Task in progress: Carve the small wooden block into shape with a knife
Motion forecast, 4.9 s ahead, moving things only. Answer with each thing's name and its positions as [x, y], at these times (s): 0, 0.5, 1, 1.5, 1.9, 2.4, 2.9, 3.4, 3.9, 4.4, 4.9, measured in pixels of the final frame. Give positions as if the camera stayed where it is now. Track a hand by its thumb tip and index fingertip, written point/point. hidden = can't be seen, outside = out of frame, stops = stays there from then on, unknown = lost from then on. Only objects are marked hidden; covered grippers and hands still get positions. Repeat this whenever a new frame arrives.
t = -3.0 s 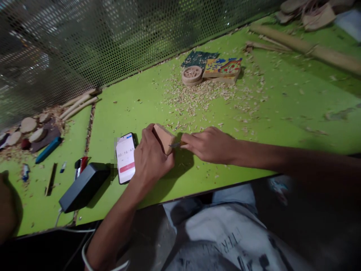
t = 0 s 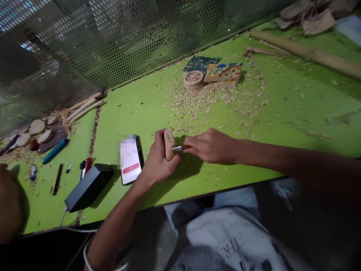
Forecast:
small carving knife: [182, 148] [181, 151] [181, 147] [189, 120] [183, 148] [182, 148] [181, 141] [189, 127] [181, 143] [181, 146] [182, 151]
left hand: [177, 152]/[171, 136] [179, 151]/[168, 134] [175, 148]/[163, 134] [173, 151]/[162, 135] [180, 149]/[162, 132] [179, 150]/[162, 134] [175, 148]/[159, 132] [176, 152]/[171, 138] [178, 151]/[172, 135] [177, 150]/[169, 137] [179, 154]/[171, 141]
right hand: [184, 150]/[185, 147] [183, 153]/[184, 147] [184, 149]/[185, 145] [194, 122]/[195, 121] [184, 151]/[187, 147] [186, 148]/[187, 144] [184, 141]/[185, 136] [190, 133]/[192, 130] [179, 150]/[183, 145] [180, 152]/[183, 146] [183, 155]/[185, 152]

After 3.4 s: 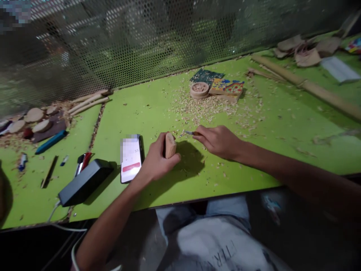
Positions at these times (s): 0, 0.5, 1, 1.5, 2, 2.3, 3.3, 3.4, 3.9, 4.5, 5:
small wooden block: [170, 145] [172, 145] [172, 145] [175, 148] [173, 148] [173, 149] [178, 154] [177, 155] [174, 156] [173, 151] [178, 152]
small carving knife: [193, 133] [185, 147] [184, 150] [184, 154] [187, 147] [192, 133] [184, 162] [184, 161] [198, 122] [184, 154] [183, 159]
left hand: [179, 155]/[175, 142] [180, 154]/[176, 138] [180, 153]/[173, 140] [181, 157]/[174, 144] [179, 162]/[176, 150] [177, 161]/[176, 147] [180, 168]/[188, 155] unknown
right hand: [193, 138]/[195, 136] [184, 153]/[186, 149] [183, 155]/[186, 150] [185, 158]/[187, 156] [193, 140]/[194, 140] [196, 135]/[197, 135] [185, 163]/[186, 159] [185, 162]/[186, 158] [200, 128]/[199, 128] [186, 159]/[186, 155] [185, 161]/[186, 156]

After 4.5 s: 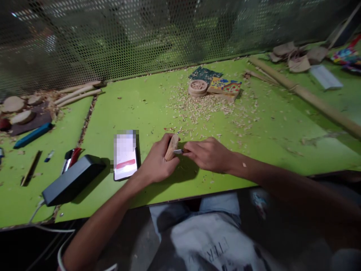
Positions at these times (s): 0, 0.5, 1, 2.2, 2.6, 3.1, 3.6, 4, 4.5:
small wooden block: [171, 148] [176, 149] [174, 147] [175, 148] [174, 149] [168, 145] [171, 143] [171, 143] [164, 143]
small carving knife: [182, 151] [181, 156] [183, 148] [181, 156] [181, 154] [191, 131] [179, 154] [179, 152] [217, 102]
left hand: [175, 158]/[179, 145] [178, 161]/[181, 147] [178, 159]/[179, 153] [179, 159]/[180, 146] [177, 158]/[178, 147] [171, 154]/[173, 139] [178, 152]/[171, 134] [178, 151]/[170, 134] [170, 153]/[169, 135]
right hand: [184, 156]/[184, 152] [183, 158]/[184, 154] [186, 150]/[185, 147] [183, 158]/[183, 153] [182, 158]/[185, 153] [195, 133]/[195, 132] [181, 157]/[183, 152] [182, 154]/[187, 152] [207, 113]/[204, 115]

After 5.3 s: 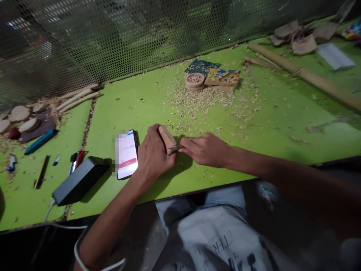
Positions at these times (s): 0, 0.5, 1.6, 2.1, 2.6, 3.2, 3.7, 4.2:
small wooden block: [167, 139] [165, 137] [171, 149] [170, 153] [169, 155] [169, 155] [170, 154] [166, 152]
small carving knife: [179, 148] [179, 143] [179, 147] [179, 148] [202, 109] [180, 149] [177, 155] [185, 137]
left hand: [176, 147]/[162, 127] [173, 145]/[158, 124] [178, 160]/[184, 146] [176, 163]/[176, 160] [171, 169]/[182, 154] [175, 166]/[180, 158] [175, 165]/[178, 160] [171, 163]/[175, 156]
right hand: [179, 151]/[183, 147] [181, 147]/[184, 144] [179, 151]/[181, 146] [180, 152]/[180, 146] [200, 112]/[200, 113] [181, 152]/[183, 147] [180, 156]/[181, 149] [187, 140]/[188, 137]

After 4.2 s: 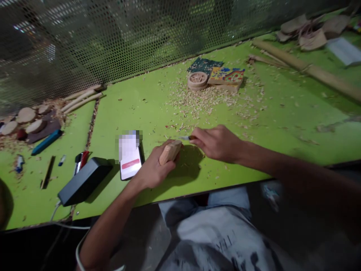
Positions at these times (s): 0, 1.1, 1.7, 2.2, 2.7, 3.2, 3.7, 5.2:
small wooden block: [170, 153] [178, 164] [173, 153] [176, 154] [173, 157] [173, 153] [176, 154] [174, 152]
small carving knife: [189, 138] [216, 94] [183, 154] [182, 158] [189, 130] [184, 157] [182, 161] [182, 157]
left hand: [175, 164]/[179, 157] [179, 174]/[186, 160] [177, 165]/[182, 153] [178, 166]/[184, 151] [176, 168]/[182, 155] [175, 163]/[180, 148] [178, 166]/[183, 150] [177, 162]/[180, 146]
right hand: [191, 141]/[192, 138] [208, 108]/[208, 109] [185, 157]/[185, 150] [185, 160]/[182, 150] [194, 132]/[196, 130] [186, 158]/[186, 152] [184, 162]/[184, 155] [184, 158]/[186, 152]

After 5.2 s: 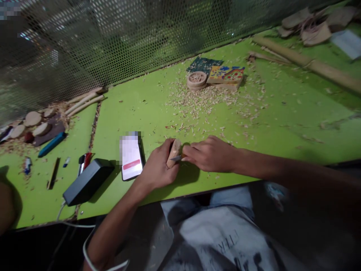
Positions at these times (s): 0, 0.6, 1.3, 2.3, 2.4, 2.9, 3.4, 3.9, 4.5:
small carving knife: [181, 157] [197, 117] [181, 160] [181, 158] [182, 159] [181, 158] [204, 102] [179, 155] [180, 155]
left hand: [177, 162]/[180, 146] [175, 168]/[180, 148] [178, 162]/[177, 143] [177, 159]/[174, 140] [178, 159]/[175, 140] [176, 160]/[175, 141] [172, 163]/[178, 147] [175, 156]/[170, 137] [176, 157]/[170, 138]
right hand: [183, 158]/[185, 152] [200, 118]/[203, 116] [184, 161]/[188, 155] [184, 160]/[187, 154] [184, 160]/[187, 154] [184, 156]/[189, 152] [202, 115]/[204, 116] [181, 157]/[186, 152] [184, 150]/[189, 147]

